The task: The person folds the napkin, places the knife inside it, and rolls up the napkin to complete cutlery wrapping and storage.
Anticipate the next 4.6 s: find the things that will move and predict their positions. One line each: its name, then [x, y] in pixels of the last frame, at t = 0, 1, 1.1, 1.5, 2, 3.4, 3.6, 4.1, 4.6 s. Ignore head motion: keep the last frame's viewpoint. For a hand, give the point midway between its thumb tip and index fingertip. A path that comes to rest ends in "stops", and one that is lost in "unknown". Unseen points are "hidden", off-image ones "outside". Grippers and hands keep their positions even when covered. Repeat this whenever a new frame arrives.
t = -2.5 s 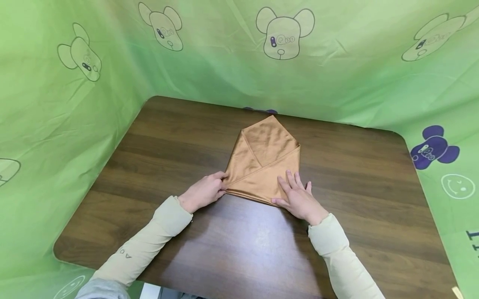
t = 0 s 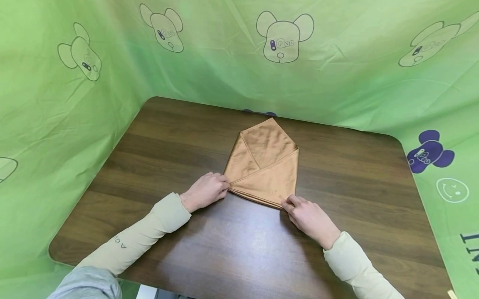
left hand: [230, 191] [229, 187] [229, 187] [232, 184] [232, 181] [232, 176] [234, 174] [236, 178] [232, 186]
right hand: [293, 209] [300, 208] [299, 206] [298, 201] [299, 196] [288, 199] stops

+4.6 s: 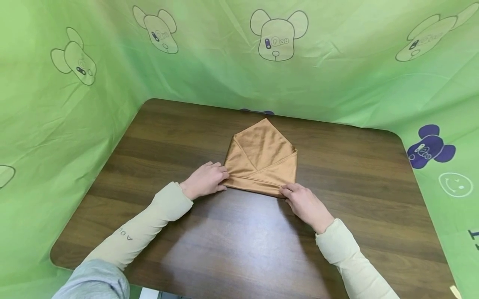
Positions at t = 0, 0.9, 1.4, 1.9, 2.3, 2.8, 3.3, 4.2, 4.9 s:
left hand: [230, 186] [229, 177] [229, 176] [229, 175] [231, 175] [231, 174] [230, 173] [234, 184] [232, 180]
right hand: [288, 197] [297, 192] [298, 189] [294, 187] [293, 187] [294, 188] [295, 188] [294, 196] [294, 195]

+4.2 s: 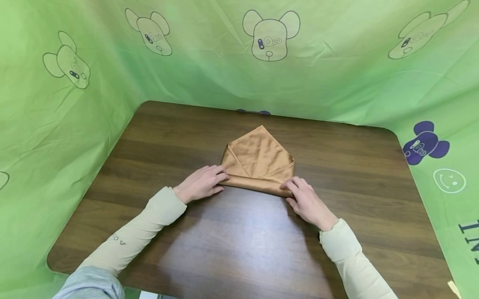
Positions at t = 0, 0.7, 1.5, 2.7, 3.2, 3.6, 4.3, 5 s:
left hand: [230, 185] [228, 181] [227, 178] [227, 175] [227, 175] [227, 174] [230, 184] [228, 180]
right hand: [290, 195] [291, 194] [294, 189] [299, 182] [298, 184] [298, 186] stops

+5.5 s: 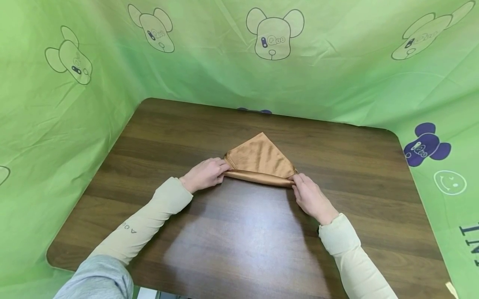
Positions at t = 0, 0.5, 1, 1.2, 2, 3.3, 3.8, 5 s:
left hand: [228, 173] [225, 173] [227, 168] [227, 166] [227, 166] [233, 175] [231, 173] [228, 160]

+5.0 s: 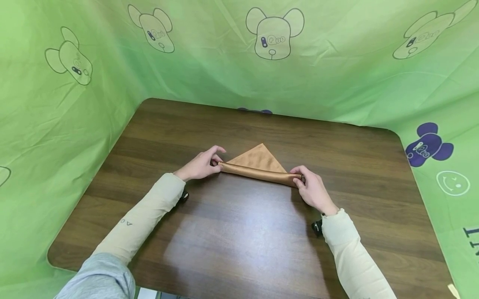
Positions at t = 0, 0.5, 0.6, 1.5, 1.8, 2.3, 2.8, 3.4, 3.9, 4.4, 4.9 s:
left hand: [228, 160] [228, 162] [228, 162] [228, 161] [227, 161] [227, 160] [231, 161] [232, 171] [232, 169] [231, 162] [230, 162]

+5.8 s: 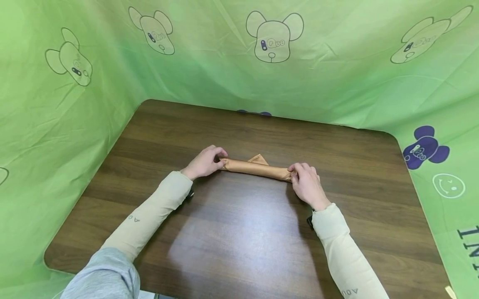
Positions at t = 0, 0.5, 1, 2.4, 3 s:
left hand: [231, 160] [235, 171] [235, 168] [237, 154] [237, 151]
right hand: [297, 173] [294, 179] [292, 177] [297, 164] [298, 162]

